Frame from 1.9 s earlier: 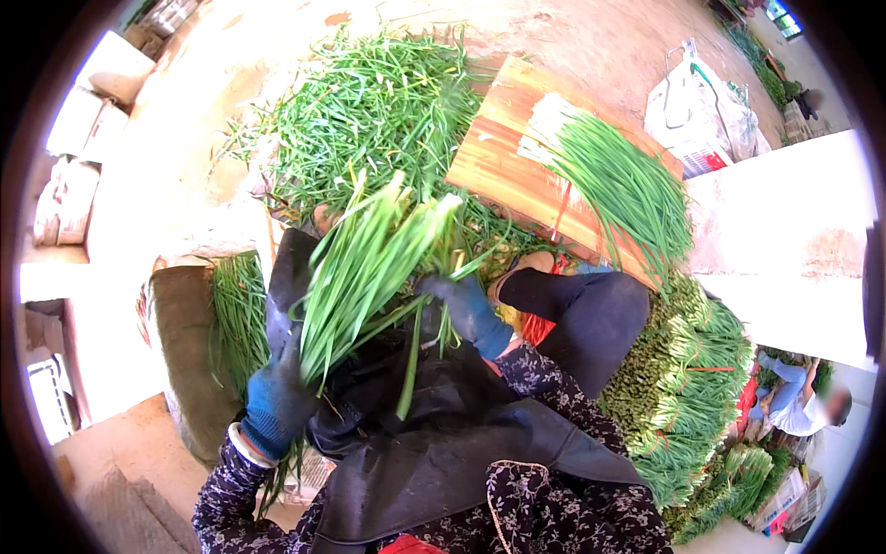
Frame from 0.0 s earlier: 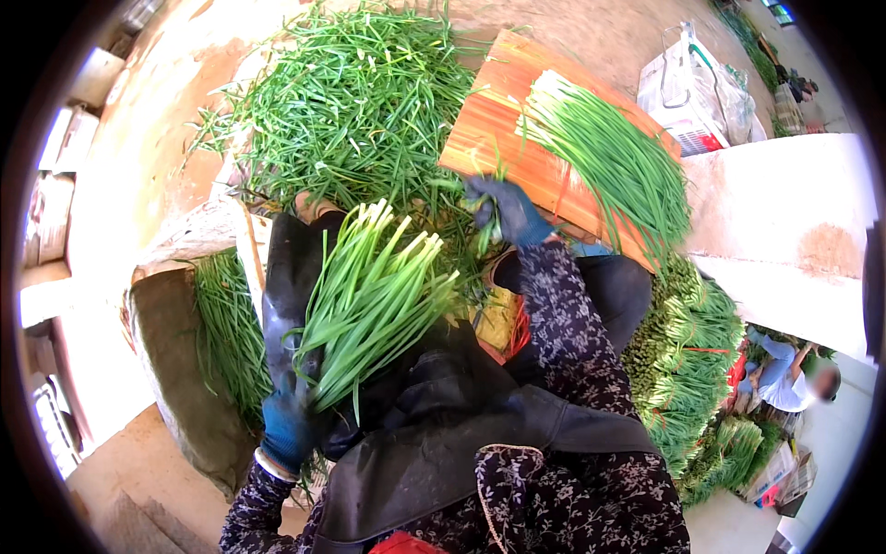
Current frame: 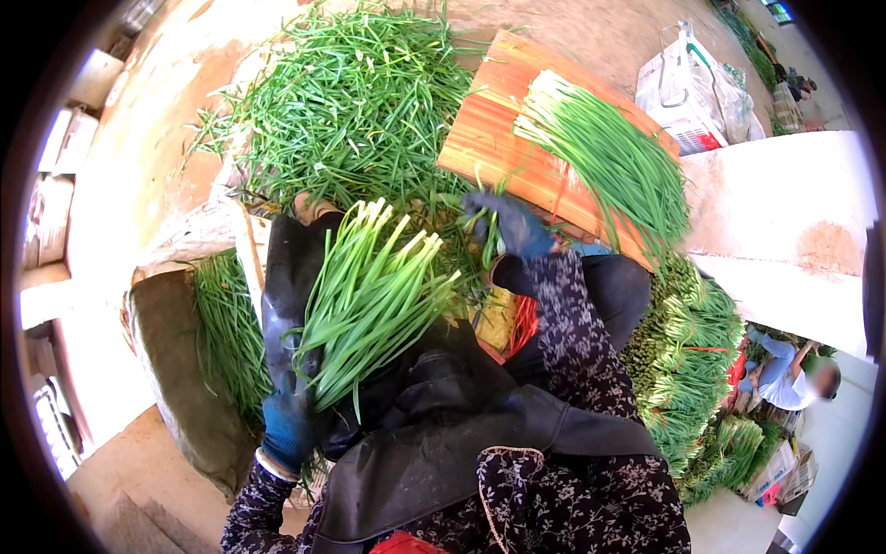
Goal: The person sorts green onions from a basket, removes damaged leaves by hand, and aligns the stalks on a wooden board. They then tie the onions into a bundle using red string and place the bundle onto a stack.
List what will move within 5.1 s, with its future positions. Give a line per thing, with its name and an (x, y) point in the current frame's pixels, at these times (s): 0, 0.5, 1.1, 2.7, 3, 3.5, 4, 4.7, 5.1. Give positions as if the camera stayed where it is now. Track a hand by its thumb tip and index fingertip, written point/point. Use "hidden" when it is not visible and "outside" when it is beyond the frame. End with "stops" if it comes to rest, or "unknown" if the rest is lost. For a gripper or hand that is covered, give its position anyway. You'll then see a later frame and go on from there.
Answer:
bunch of green onions: (363, 307) (308, 304) (341, 306) (332, 316) (328, 318) (341, 311) (357, 322) (343, 316) (328, 314)
handful of stripped leaves: (487, 229) (477, 245) (450, 260) (464, 220) (375, 221) (391, 199) (320, 191) (444, 232) (411, 266)
left hand: (330, 405)/(312, 358) (290, 395)/(263, 355) (320, 406)/(296, 354) (307, 402)/(296, 364) (310, 412)/(293, 370) (308, 403)/(307, 367) (301, 398)/(309, 363) (313, 406)/(300, 365) (315, 405)/(299, 366)
right hand: (462, 212)/(447, 214) (456, 264)/(443, 274) (424, 283)/(412, 285) (445, 251)/(429, 234) (379, 260)/(366, 236) (399, 231)/(386, 226) (337, 214)/(326, 201) (425, 262)/(421, 258) (414, 302)/(410, 305)

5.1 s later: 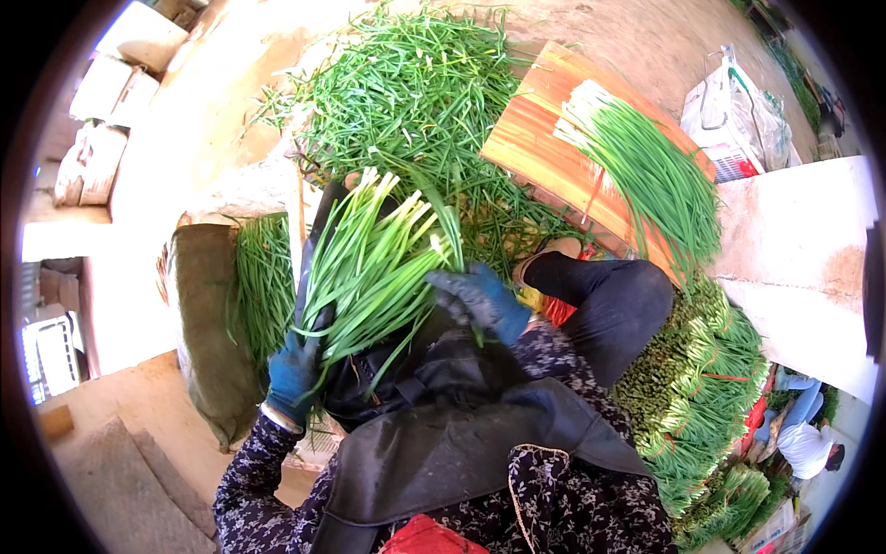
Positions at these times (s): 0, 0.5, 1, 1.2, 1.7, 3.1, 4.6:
bunch of green onions: (363, 274) (356, 237) (430, 264) (430, 305) (438, 316) (412, 312) (426, 318)
handful of stripped leaves: (448, 238) (536, 216) hidden hidden hidden hidden hidden
left hand: (332, 358)/(324, 316) (306, 312)/(308, 252) (341, 361)/(357, 359) (362, 379)/(377, 364) (384, 287)/(376, 234) (395, 348)/(399, 310) (387, 359)/(409, 318)
right hand: (446, 272)/(441, 276) (524, 239)/(537, 222) (460, 314)/(444, 323) (503, 352)/(482, 359) (532, 367)/(505, 367) (426, 309)/(430, 268) (459, 264)/(469, 254)

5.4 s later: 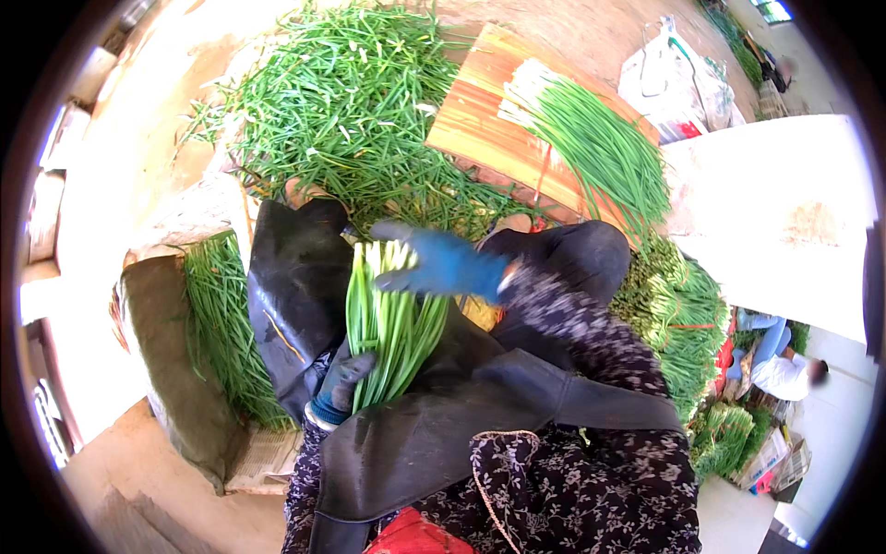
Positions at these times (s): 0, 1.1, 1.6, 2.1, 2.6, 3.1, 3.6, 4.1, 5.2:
bunch of green onions: (390, 330) (400, 323) (391, 323) (394, 319) (404, 299) (430, 308) (539, 234) (458, 317) (627, 2)
left hand: (360, 347)/(379, 325) (364, 372)/(381, 345) (367, 365)/(386, 327) (354, 370)/(376, 332) (386, 321)/(399, 303) (407, 319)/(413, 310) (387, 330)/(349, 158) (441, 276)/(472, 235) outside
right hand: (385, 261)/(385, 216) (510, 222)/(497, 225) (437, 291)/(428, 260) (467, 220)/(471, 202) (456, 219)/(426, 209) (442, 227)/(435, 212) (531, 151)/(528, 131) (437, 253)/(422, 160) (626, 87)/(673, 14)

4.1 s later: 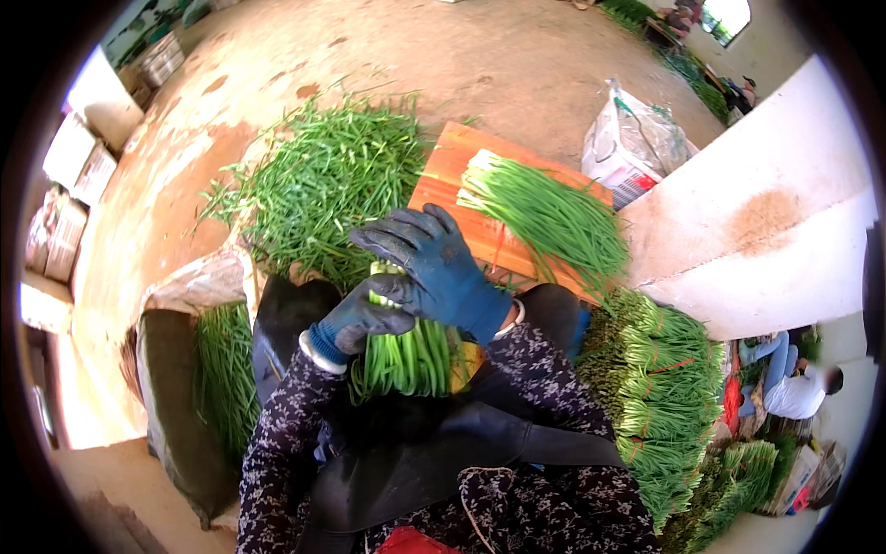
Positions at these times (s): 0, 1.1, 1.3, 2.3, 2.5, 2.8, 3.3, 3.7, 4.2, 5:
bunch of green onions: (404, 349) (483, 86) (560, 118) (537, 204) (533, 209) (535, 223) (544, 222) (546, 217) (550, 221) (551, 226)
red string: (497, 249) (497, 249) (497, 249) (497, 249) (497, 249) (497, 249) (513, 235) (526, 224) (513, 212) (511, 212)
left hand: (382, 309)/(419, 291) (409, 80)/(427, 54) (469, 181)/(450, 140) (506, 202)/(526, 180) (500, 206)/(515, 182) (495, 228)/(510, 190) (492, 233)/(511, 187) (491, 236)/(508, 188) (514, 167)/(513, 168) (512, 187)/(513, 186)
right hand: (373, 289)/(360, 228) (510, 151)/(533, 77) (582, 171)/(598, 112) (523, 170)/(527, 158) (515, 190)/(511, 183) (518, 195)/(512, 184) (498, 261)/(491, 251) (517, 232)/(517, 226) (507, 206)/(515, 201) (515, 204)/(519, 203)

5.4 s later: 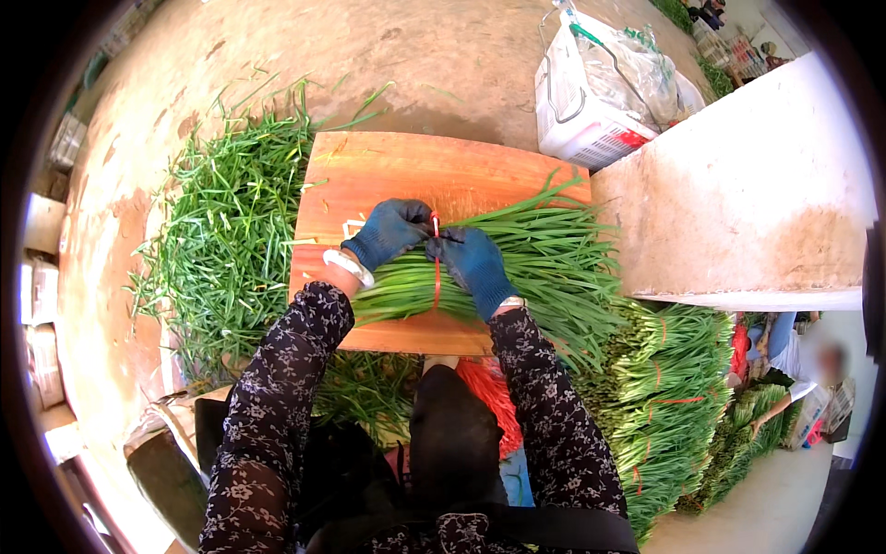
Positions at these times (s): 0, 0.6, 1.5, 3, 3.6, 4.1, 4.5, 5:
bunch of green onions: (485, 274) (492, 269) (505, 269) (503, 265) (503, 264) (505, 264) (513, 264) (504, 273)
single green onion leaf: hidden hidden hidden hidden hidden (545, 290) (531, 310) (485, 217)
left hand: (431, 228)/(430, 229) (430, 229)/(437, 224) (427, 303)/(422, 212) (495, 303)/(522, 274) (494, 304)/(514, 282) (492, 309)/(514, 289) (503, 294)/(531, 270) (485, 202)/(493, 217)
right hand: (428, 246)/(438, 243) (432, 242)/(440, 242) (430, 241)/(438, 232) (555, 297)/(564, 278) (567, 293)/(573, 281) (560, 306)/(565, 298) (536, 324)/(540, 309) (492, 261)/(520, 223)

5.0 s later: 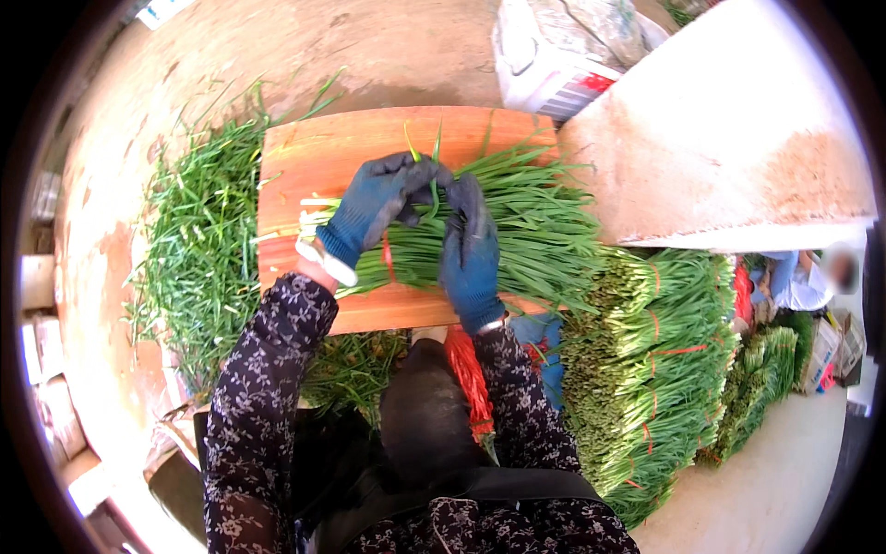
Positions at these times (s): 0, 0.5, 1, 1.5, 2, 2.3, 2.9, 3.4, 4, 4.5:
bunch of green onions: (464, 235) (452, 233) (442, 232) (454, 242) (458, 241) (460, 238) (460, 253) (460, 247) (471, 211) (331, 115)
red string: (388, 258) (388, 258) (388, 258) (389, 257) (405, 255) (400, 251) (401, 276) (403, 271) (402, 320) hidden
single green onion leaf: (433, 180) (348, 154) hidden hidden hidden hidden hidden hidden hidden hidden
left hand: (429, 164)/(442, 179) (331, 95)/(377, 105) (361, 299)/(329, 199) (398, 261)/(401, 200) (417, 297)/(385, 231) (407, 283)/(382, 224) (412, 302)/(378, 237) (405, 301)/(389, 219) (392, 336)/(365, 271) (346, 248)/(342, 225)
right hand: (451, 225)/(472, 180) (429, 224)/(440, 185) (397, 267)/(385, 239) (392, 192)/(394, 176) (410, 211)/(404, 212) (440, 341)/(430, 319) (399, 232)/(399, 242) (450, 316)/(437, 315) (399, 295)/(403, 260) (376, 275)/(402, 201)

